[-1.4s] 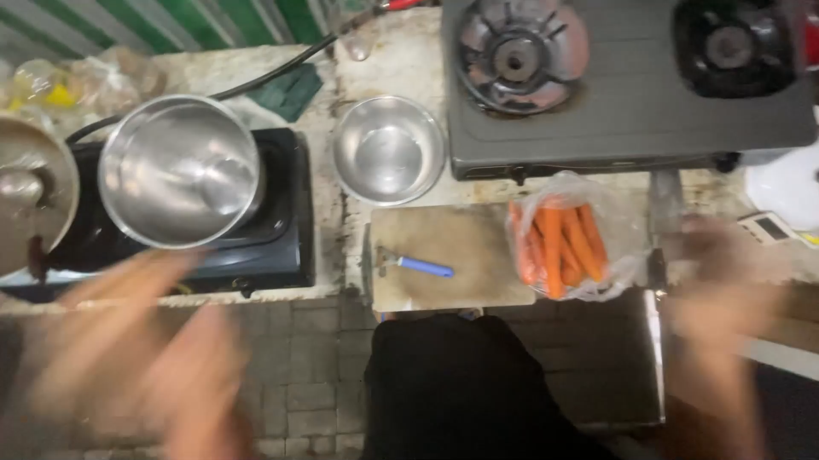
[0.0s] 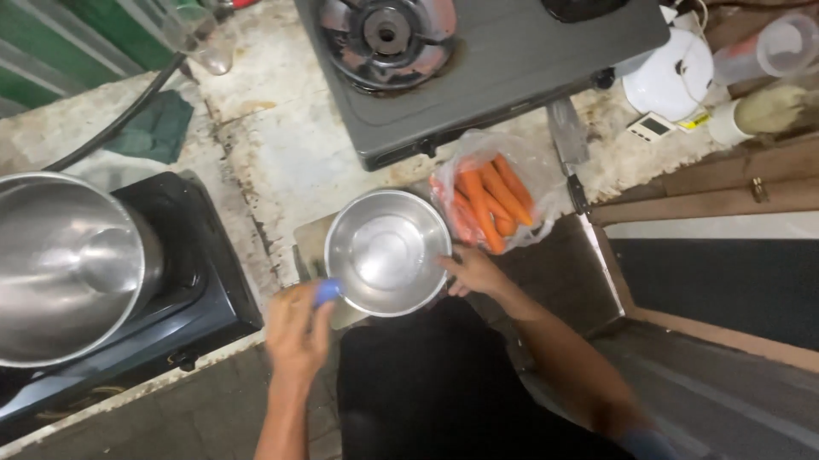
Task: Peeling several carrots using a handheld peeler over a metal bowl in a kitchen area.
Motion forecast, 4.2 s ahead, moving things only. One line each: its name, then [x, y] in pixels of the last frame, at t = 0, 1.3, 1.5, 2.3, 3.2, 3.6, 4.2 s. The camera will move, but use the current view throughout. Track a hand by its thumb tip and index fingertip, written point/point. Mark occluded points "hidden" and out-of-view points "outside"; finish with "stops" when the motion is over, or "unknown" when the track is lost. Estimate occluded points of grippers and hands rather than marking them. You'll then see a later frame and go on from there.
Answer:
blue-handled peeler: [322, 291] [580, 224] [563, 221] [419, 251] [408, 236] stops
long orange carrot: [481, 208] [484, 209] [465, 228] [379, 246] [391, 251] stops
left hand: [328, 302]/[324, 287] [502, 183]/[482, 189] [482, 208]/[483, 191] [358, 228]/[353, 205] [361, 219]/[362, 198] [364, 218]/[364, 200] [360, 210]/[373, 196]
right hand: [436, 257]/[440, 250] [566, 227]/[558, 227] [555, 222]/[556, 204] [422, 257]/[404, 230] [414, 245]/[398, 216] stops

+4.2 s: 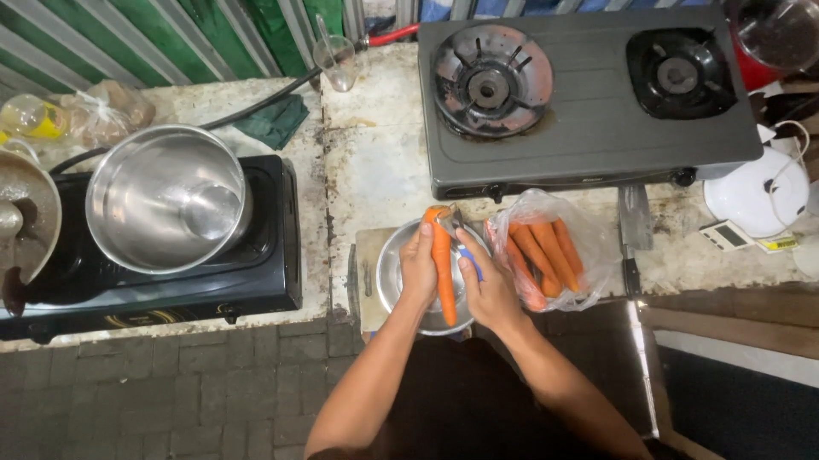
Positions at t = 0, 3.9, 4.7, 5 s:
blue-handled peeler: [466, 248] [569, 267] stops
long orange carrot: [442, 262] [429, 277] [422, 274] [422, 275]
left hand: [427, 220]/[441, 213] [438, 247]/[419, 234] stops

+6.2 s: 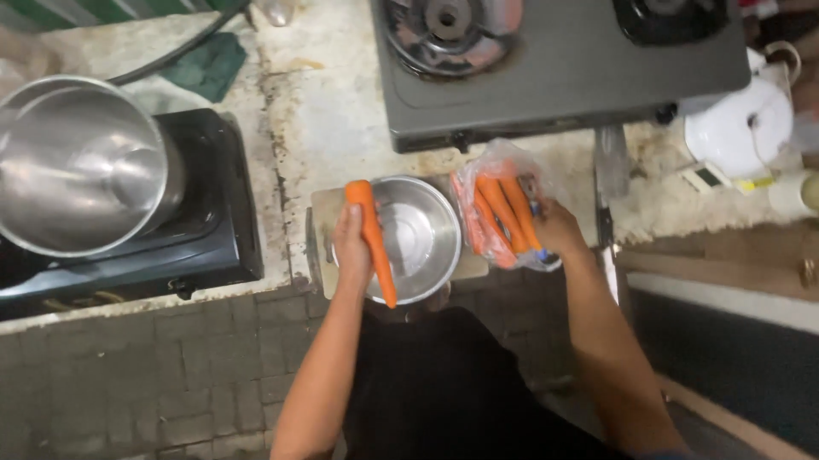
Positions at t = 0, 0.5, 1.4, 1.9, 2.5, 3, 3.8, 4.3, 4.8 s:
blue-handled peeler: [536, 215] [556, 216] [398, 231] [411, 224] [401, 217] [401, 217] [407, 246] [407, 258] [414, 261]
long orange carrot: [374, 241] [360, 236] [383, 239] [384, 234] [384, 229] [393, 224] [357, 189] [336, 179] [304, 181]
left hand: [355, 203]/[360, 195] [346, 204]/[357, 199] [354, 208]/[367, 183] [356, 197]/[375, 180] [359, 190]/[374, 174] [358, 179]/[382, 176] [305, 150]/[339, 141] [276, 150]/[315, 138] [228, 153]/[269, 137]
right hand: [532, 209]/[534, 200] [543, 227]/[546, 215] [405, 241]/[390, 217] [411, 236]/[400, 211] [404, 229]/[389, 207] [401, 224]/[388, 198] [412, 258]/[398, 235] [413, 268]/[396, 246] [415, 270]/[400, 253]

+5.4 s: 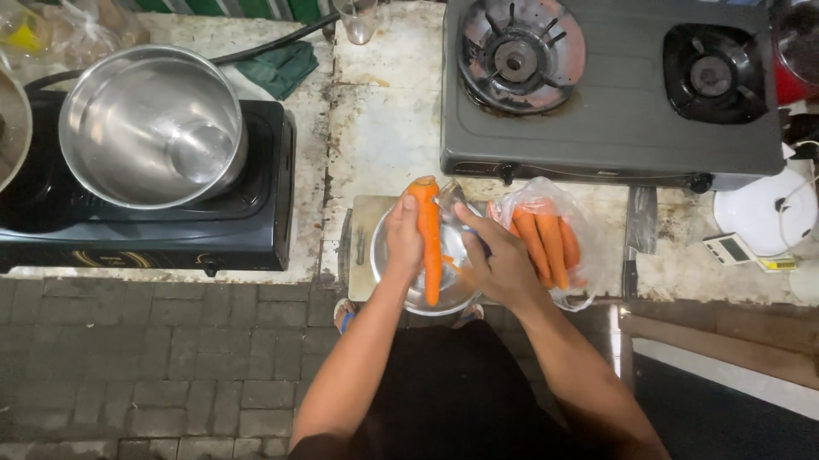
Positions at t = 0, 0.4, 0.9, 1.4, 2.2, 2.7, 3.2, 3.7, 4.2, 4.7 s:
blue-handled peeler: [467, 224] [464, 222] [462, 259] [459, 273] [472, 243] [459, 225] [459, 250] [460, 268] [453, 285] [470, 223]
long orange carrot: [430, 240] [438, 243] [427, 210] [405, 188] [423, 241] [429, 248] [435, 241] [423, 217] [390, 191] [427, 242]
left hand: [409, 195]/[425, 182] [412, 193]/[434, 191] [387, 158]/[419, 154] [356, 149]/[392, 146] [401, 188]/[419, 174] [411, 197]/[432, 179] [412, 181]/[426, 164] [388, 159]/[403, 142] [332, 137]/[355, 115] [406, 179]/[431, 178]
right hand: [467, 234]/[457, 210] [460, 234]/[451, 210] [461, 271]/[451, 249] [455, 284]/[444, 262] [466, 251]/[458, 225] [456, 241]/[449, 215] [456, 258]/[451, 235] [456, 278]/[448, 255] [453, 295]/[443, 275] [464, 233]/[456, 207]

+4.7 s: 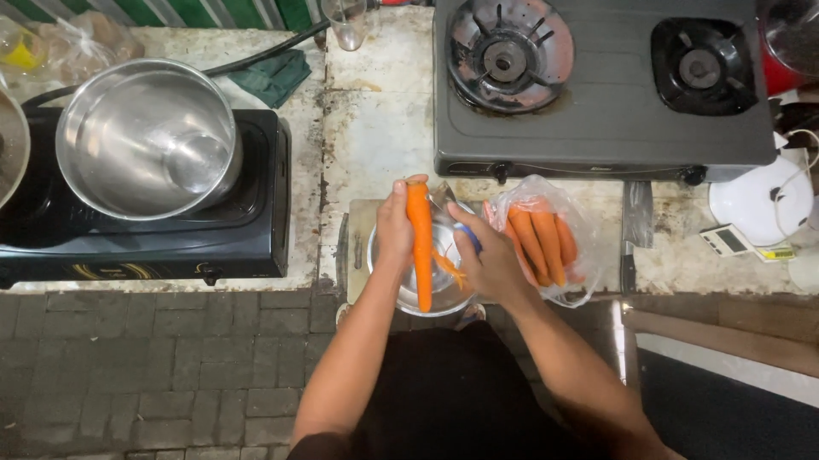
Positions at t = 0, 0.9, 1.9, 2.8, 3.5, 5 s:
blue-handled peeler: [462, 224] [450, 253] [453, 282] [467, 246] [455, 216] [457, 266]
long orange carrot: [421, 244] [426, 232] [387, 206] [412, 222] [430, 236] [418, 213]
left hand: [398, 182]/[422, 180] [391, 168]/[415, 162] [329, 156]/[355, 147] [377, 181]/[414, 188] [416, 195]/[431, 192] [387, 175]/[403, 174]
right hand: [456, 233]/[447, 207] [448, 261]/[441, 240] [448, 293]/[436, 272] [455, 254]/[466, 223] [451, 228]/[443, 202] [455, 276]/[446, 255]

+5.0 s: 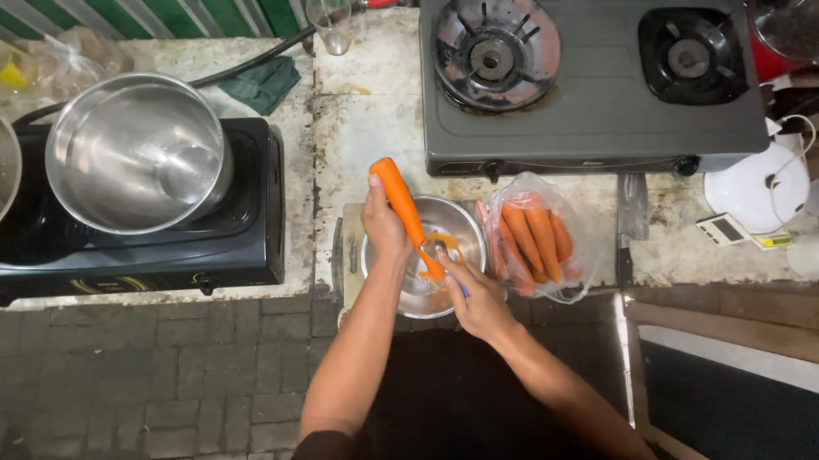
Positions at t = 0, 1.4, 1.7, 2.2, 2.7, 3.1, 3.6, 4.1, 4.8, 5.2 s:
blue-handled peeler: [448, 270] [437, 221] [438, 224] [440, 243] [440, 269] [445, 288] [458, 258] [434, 227] [434, 268] [444, 282]
long orange carrot: [408, 217] [414, 246] [420, 245] [420, 237] [399, 218] [386, 210] [398, 232] [414, 247] [395, 217] [387, 208]
left hand: [375, 181]/[392, 179] [398, 204]/[403, 184] [400, 203]/[405, 185] [396, 190]/[400, 175] [365, 173]/[373, 161] [350, 165]/[365, 157] [365, 180]/[393, 183] [394, 196]/[412, 197] [364, 171]/[382, 170] [348, 159]/[368, 157]
right hand: [447, 279]/[437, 259] [434, 229]/[424, 208] [436, 235]/[428, 212] [438, 252]/[430, 231] [441, 280]/[431, 261] [442, 296]/[432, 276] [458, 271]/[450, 250] [430, 238]/[420, 213] [433, 278]/[423, 255] [439, 291]/[428, 269]

